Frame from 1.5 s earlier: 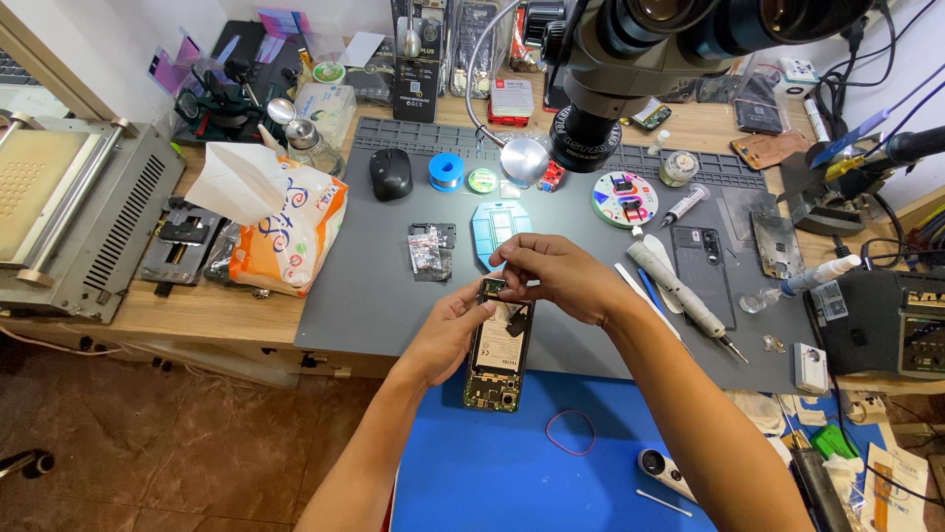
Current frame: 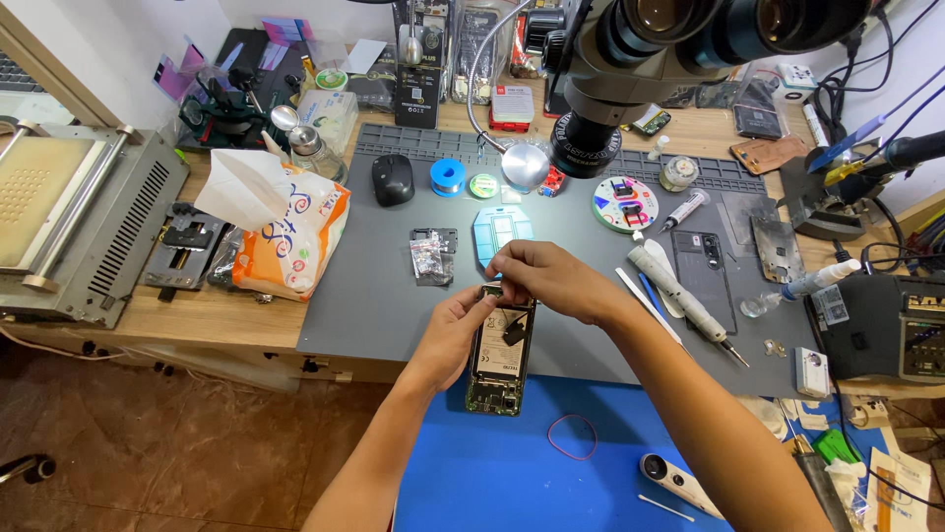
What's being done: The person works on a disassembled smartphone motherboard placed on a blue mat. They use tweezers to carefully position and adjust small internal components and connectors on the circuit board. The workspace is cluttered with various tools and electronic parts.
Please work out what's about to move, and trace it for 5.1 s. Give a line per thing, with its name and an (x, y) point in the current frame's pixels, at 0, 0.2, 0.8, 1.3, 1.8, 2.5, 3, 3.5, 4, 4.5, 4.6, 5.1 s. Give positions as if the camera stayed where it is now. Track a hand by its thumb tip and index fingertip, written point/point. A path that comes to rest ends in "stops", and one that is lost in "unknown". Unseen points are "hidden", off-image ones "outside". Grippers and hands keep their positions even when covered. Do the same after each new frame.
opened smartphone with exposed battery: (501, 352) (500, 353) (500, 351) (499, 355) (498, 358) (496, 365) (496, 364) (499, 360) (496, 359) (511, 335) (512, 331) (521, 330)
small green circuit board: (493, 290) (495, 292) (494, 291) (485, 297) hidden hidden hidden (493, 295) (489, 297) (491, 281) (491, 277) (511, 276)
left hand: (497, 299)/(509, 287) (498, 302)/(508, 286) (503, 305)/(512, 279) (506, 308)/(512, 283) (504, 308)/(512, 302) (502, 313)/(516, 304) (506, 315)/(517, 292) (502, 313)/(512, 288) (506, 313)/(514, 287) (495, 292)/(498, 257) (486, 289)/(485, 262) (494, 284)/(495, 281)
right hand: (493, 261)/(491, 283) (503, 269)/(500, 272) (499, 256)/(491, 268) (493, 296)/(492, 291) (492, 297)/(499, 296) (496, 300)/(503, 302) (498, 295)/(499, 294) (507, 298)/(513, 298) (505, 294)/(507, 294) (520, 328)/(512, 313) (508, 339)/(504, 320) (516, 339)/(517, 323)

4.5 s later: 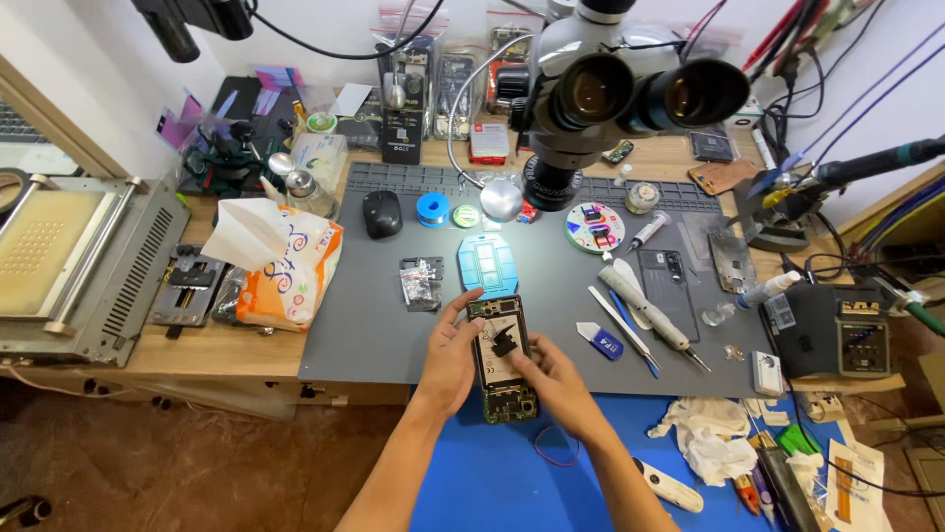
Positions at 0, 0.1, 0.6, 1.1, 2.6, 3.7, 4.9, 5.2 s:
opened smartphone with exposed battery: (502, 359) (502, 356) (511, 355) (510, 357) (513, 362) (517, 359) (473, 373) (476, 372)
small green circuit board: (484, 307) (485, 304) (503, 303) (503, 305) (506, 308) (507, 304) (464, 316) (464, 314)
left hand: (487, 319)/(491, 286) (479, 315)/(479, 289) (487, 309)/(488, 307) (481, 309)/(481, 313) (493, 311)/(495, 312) (472, 310)/(472, 310) (452, 317)/(488, 314) (460, 322)/(486, 311)
right hand: (510, 353)/(504, 338) (499, 363)/(495, 344) (507, 363)/(508, 347) (504, 370)/(508, 351) (508, 370)/(510, 347) (513, 365)/(514, 341) (532, 323)/(533, 315) (523, 324)/(522, 311)

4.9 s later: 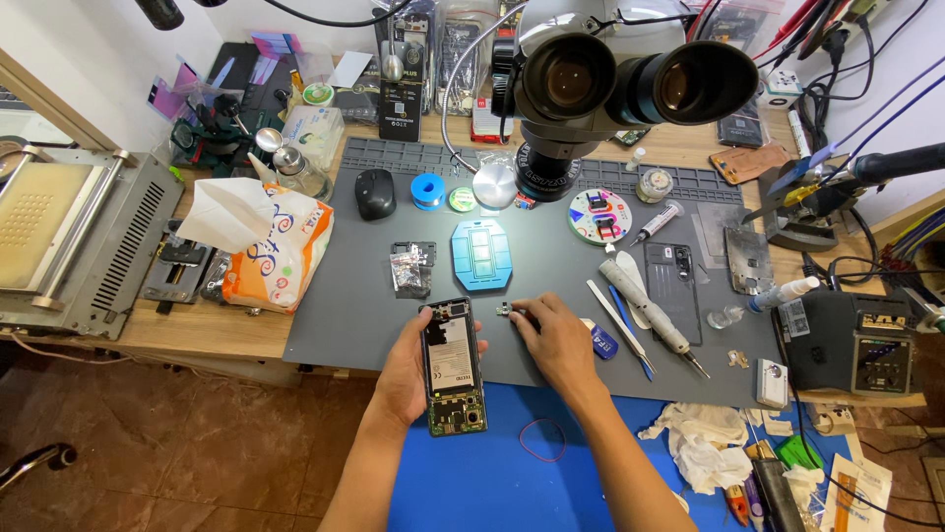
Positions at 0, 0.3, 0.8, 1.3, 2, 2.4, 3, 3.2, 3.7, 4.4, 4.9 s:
opened smartphone with exposed battery: (452, 366) (454, 365) (456, 365) (456, 368) (459, 368) (481, 355) stops
small green circuit board: (442, 310) (442, 309) (444, 311) (445, 314) (451, 312) (475, 300) (473, 301) (467, 303) stops
tiny metal phone component: (503, 309) (505, 311) (503, 316) (508, 315) (517, 313) (527, 320) (529, 319) (519, 333) (519, 347) (523, 335) (514, 325)
left hand: (429, 312)/(467, 307) (437, 317)/(465, 305) (441, 315)/(465, 303) (442, 313)/(446, 309) (459, 306)/(454, 297) (476, 294)/(475, 293) (502, 303)/(495, 288) (508, 298)/(497, 296) (500, 310)/(500, 303) (500, 314)/(506, 312) (503, 318)/(507, 310)
right hand: (513, 314)/(514, 306) (503, 317)/(502, 303) (500, 323)/(503, 316) (509, 313)/(514, 309) (524, 307)/(520, 312) (532, 307)/(526, 307) (534, 327)/(537, 308) (531, 330)/(532, 315) (531, 352)/(527, 341) (525, 338)/(526, 328) (524, 331)/(524, 324)

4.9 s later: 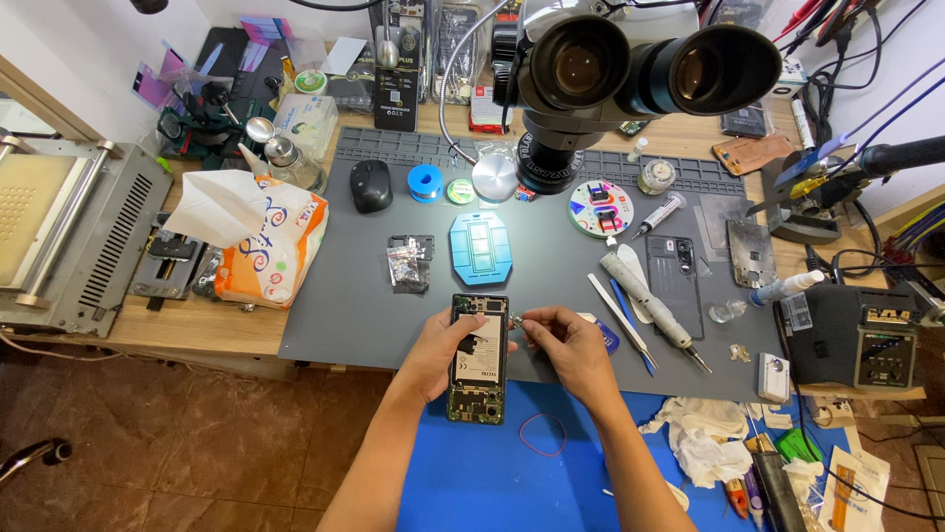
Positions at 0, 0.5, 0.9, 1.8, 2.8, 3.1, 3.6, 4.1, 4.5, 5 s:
right hand: (525, 327)/(525, 319) (526, 327)/(520, 319) (529, 325)/(523, 322) (513, 311)/(512, 307) (506, 313)/(507, 310) (506, 308)/(506, 304) (501, 310)/(499, 302) (498, 313)/(499, 308) stops

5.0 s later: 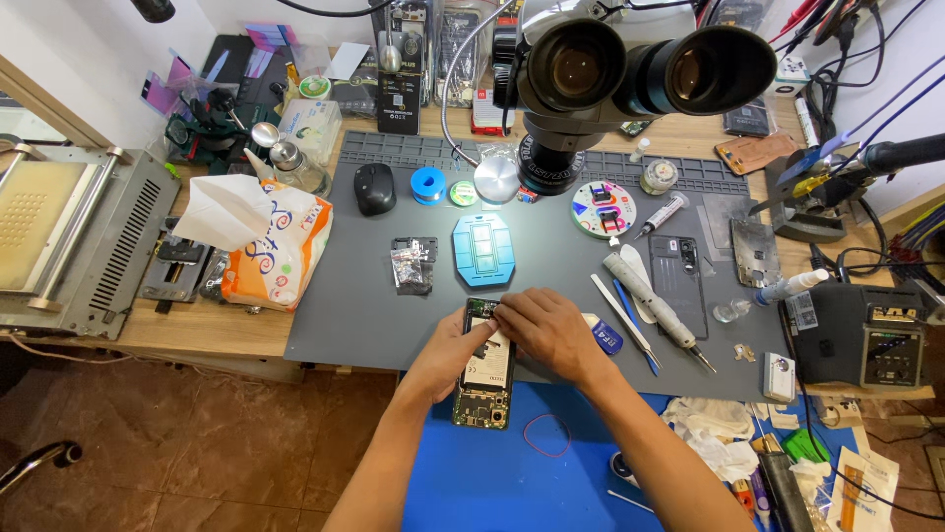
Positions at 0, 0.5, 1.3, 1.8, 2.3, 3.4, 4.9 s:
opened smartphone with exposed battery: (484, 364) (485, 363) (486, 365) (485, 366) (485, 366) (486, 368) (463, 464)
small green circuit board: (480, 307) (479, 308) (483, 312) (481, 310) (482, 312) (483, 314) (453, 400)
tiny metal phone component: hidden (504, 311) hidden hidden hidden hidden (468, 398)
left hand: (500, 330)/(506, 312) (504, 327)/(508, 309) (501, 334)/(511, 321) (500, 333)/(509, 317) (504, 334)/(513, 317) (510, 336)/(514, 315) (469, 403)/(471, 389)
right hand: (497, 318)/(498, 311) (507, 314)/(506, 301) (504, 315)/(506, 313) (502, 315)/(502, 310) (503, 317)/(502, 310) (508, 316)/(502, 308) (480, 410)/(479, 402)

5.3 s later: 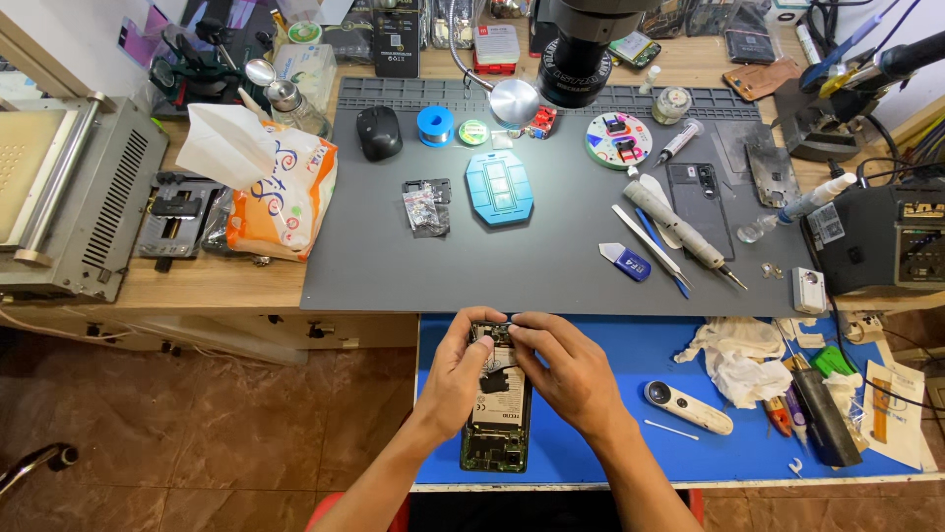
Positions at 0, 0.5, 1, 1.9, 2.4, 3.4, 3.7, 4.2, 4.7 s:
opened smartphone with exposed battery: (496, 396) (494, 396) (496, 388) (495, 383) (491, 381) stops
left hand: (486, 338)/(505, 324) (492, 332)/(504, 323) (491, 327)/(505, 315) (486, 329)/(499, 314) (482, 325)/(496, 312) stops
right hand: (517, 340)/(516, 330) (516, 343)/(514, 329) (523, 334)/(518, 320) (515, 324)/(514, 315) (511, 321)/(506, 314) (503, 328)/(501, 311) (505, 328)/(502, 318) stops

